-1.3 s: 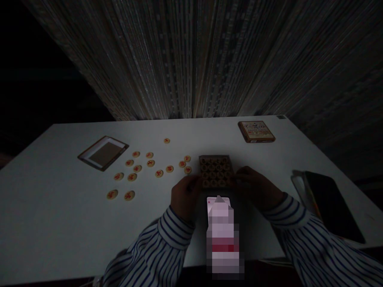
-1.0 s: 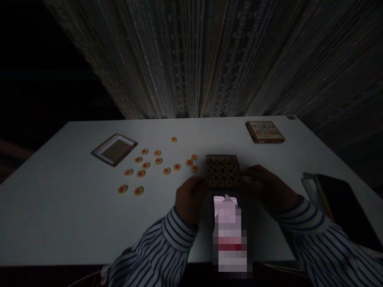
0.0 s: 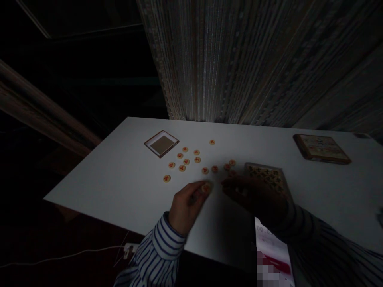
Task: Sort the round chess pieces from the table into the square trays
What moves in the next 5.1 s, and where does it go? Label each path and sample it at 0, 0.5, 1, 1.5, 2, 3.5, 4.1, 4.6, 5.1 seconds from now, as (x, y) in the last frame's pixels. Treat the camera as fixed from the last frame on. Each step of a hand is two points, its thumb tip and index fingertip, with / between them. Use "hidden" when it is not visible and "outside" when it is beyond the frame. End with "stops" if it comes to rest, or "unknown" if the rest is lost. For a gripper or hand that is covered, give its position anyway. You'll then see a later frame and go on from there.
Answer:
round wooden chess piece: (206, 188) (254, 192) (280, 200) (287, 189) (279, 190) hidden hidden hidden hidden
round wooden chess piece: (167, 179) (167, 179) (167, 179) (167, 179) (167, 179) (167, 179) (188, 185) (253, 192) (270, 192)
left hand: (207, 192)/(207, 183) (252, 200)/(248, 191) (272, 200)/(271, 196) (249, 184)/(247, 181) (246, 185)/(243, 182) (176, 188)/(174, 183) (188, 189)/(190, 180) (256, 202)/(251, 189) (269, 195)/(270, 192)
right hand: (226, 190)/(220, 187) (261, 205)/(252, 189) (283, 212)/(275, 198) (286, 196)/(279, 189) (278, 197)/(274, 194) (226, 192)/(221, 186) (216, 190)/(211, 188) (260, 198)/(255, 189) (280, 203)/(267, 192)

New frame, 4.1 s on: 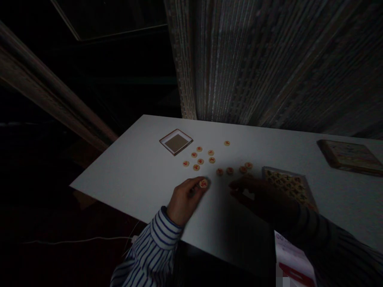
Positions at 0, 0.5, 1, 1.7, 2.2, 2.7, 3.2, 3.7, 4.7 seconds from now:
round wooden chess piece: (203, 184) (277, 197) (296, 199) (286, 192) (283, 192) hidden hidden hidden hidden
round wooden chess piece: (220, 171) (220, 171) (220, 171) (220, 171) (220, 171) (220, 171) (227, 172) (278, 191) (274, 190)
left hand: (204, 188)/(206, 179) (280, 208)/(273, 194) (295, 202)/(294, 199) (267, 194)/(264, 189) (266, 194)/(263, 189) (233, 185)/(230, 178) (230, 176)/(229, 170) (277, 198)/(275, 188) (260, 187)/(259, 183)
right hand: (234, 192)/(229, 189) (285, 204)/(278, 194) (308, 211)/(293, 198) (287, 199)/(285, 199) (285, 201)/(284, 200) (270, 192)/(264, 185) (265, 188)/(256, 180) (285, 192)/(278, 190) (275, 197)/(273, 194)

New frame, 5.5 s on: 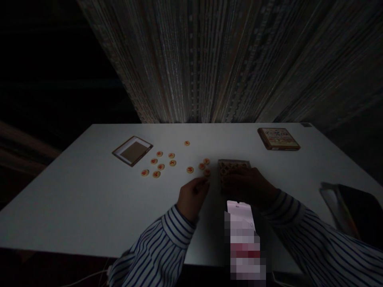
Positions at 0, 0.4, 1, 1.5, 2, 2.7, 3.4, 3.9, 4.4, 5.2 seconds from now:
round wooden chess piece: (157, 174) (157, 174) (157, 174) (197, 181) (228, 182) (227, 172) (225, 173) hidden hidden hidden
round wooden chess piece: (206, 161) (206, 161) (206, 161) (206, 161) (206, 161) (206, 161) (206, 161) (206, 161) (206, 158) (216, 165)
left hand: (207, 184)/(208, 180) (171, 188)/(173, 183) (157, 177)/(156, 174) (195, 192)/(197, 177) (227, 186)/(227, 180) (211, 176)/(211, 172) (208, 179)/(209, 175) (188, 176)/(188, 170) (190, 166)/(189, 161) (215, 165)/(218, 166)
right hand: (225, 187)/(222, 181) (209, 182)/(204, 177) (181, 183)/(177, 180) (198, 183)/(198, 181) (236, 190)/(226, 175) (226, 178)/(224, 177) (224, 179)/(224, 180) (223, 172)/(221, 171) (211, 161)/(205, 156) (215, 169)/(217, 166)

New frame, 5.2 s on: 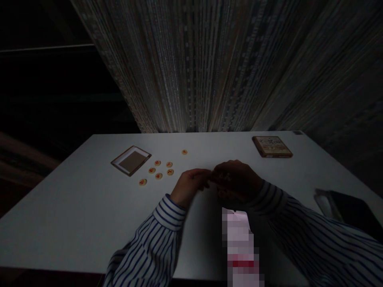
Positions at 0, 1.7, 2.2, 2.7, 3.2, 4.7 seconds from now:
round wooden chess piece: (169, 164) (169, 164) (169, 164) (169, 164) (170, 165) (220, 177)
left hand: (211, 174)/(214, 175) (214, 181)/(217, 182) (201, 187)/(204, 184) (156, 183)/(158, 177) (171, 164)/(169, 165) (220, 179)/(221, 175)

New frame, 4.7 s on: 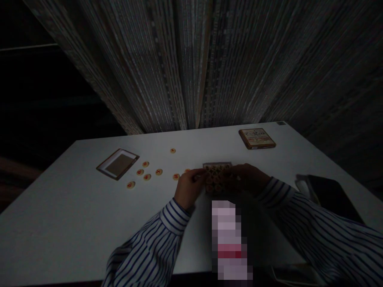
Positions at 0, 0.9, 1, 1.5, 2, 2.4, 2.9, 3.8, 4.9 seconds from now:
round wooden chess piece: (147, 176) (147, 176) (147, 176) (147, 176) (147, 176) (147, 176) (147, 178) (212, 168) hidden
left hand: (205, 175)/(207, 170) (204, 175)/(205, 173) (204, 175)/(205, 173) (188, 190)/(191, 187) (166, 191)/(170, 187) (138, 192)/(142, 188) (146, 182)/(144, 179) (213, 178)/(211, 168) unknown
right hand: (226, 179)/(224, 178) (224, 179)/(224, 181) (226, 178)/(226, 181) (228, 168)/(223, 168) unknown

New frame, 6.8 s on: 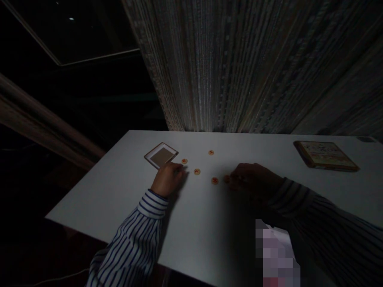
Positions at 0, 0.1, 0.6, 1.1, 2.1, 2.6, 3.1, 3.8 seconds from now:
round wooden chess piece: (233, 185) (233, 185) (233, 185) (233, 185) (239, 189) (279, 184) (283, 184) hidden
left hand: (185, 172)/(186, 168) (178, 168)/(178, 165) (168, 173)/(171, 171) (193, 175)/(196, 170) (237, 189)/(241, 192) (280, 193)/(282, 192) (263, 189)/(266, 188) (249, 181)/(250, 179)
right hand: (234, 180)/(232, 182) (226, 178)/(224, 180) (209, 171)/(206, 172) (236, 163)/(230, 162) (244, 199)/(238, 194) (299, 201)/(287, 192) (286, 191)/(280, 187) (286, 193)/(279, 189)

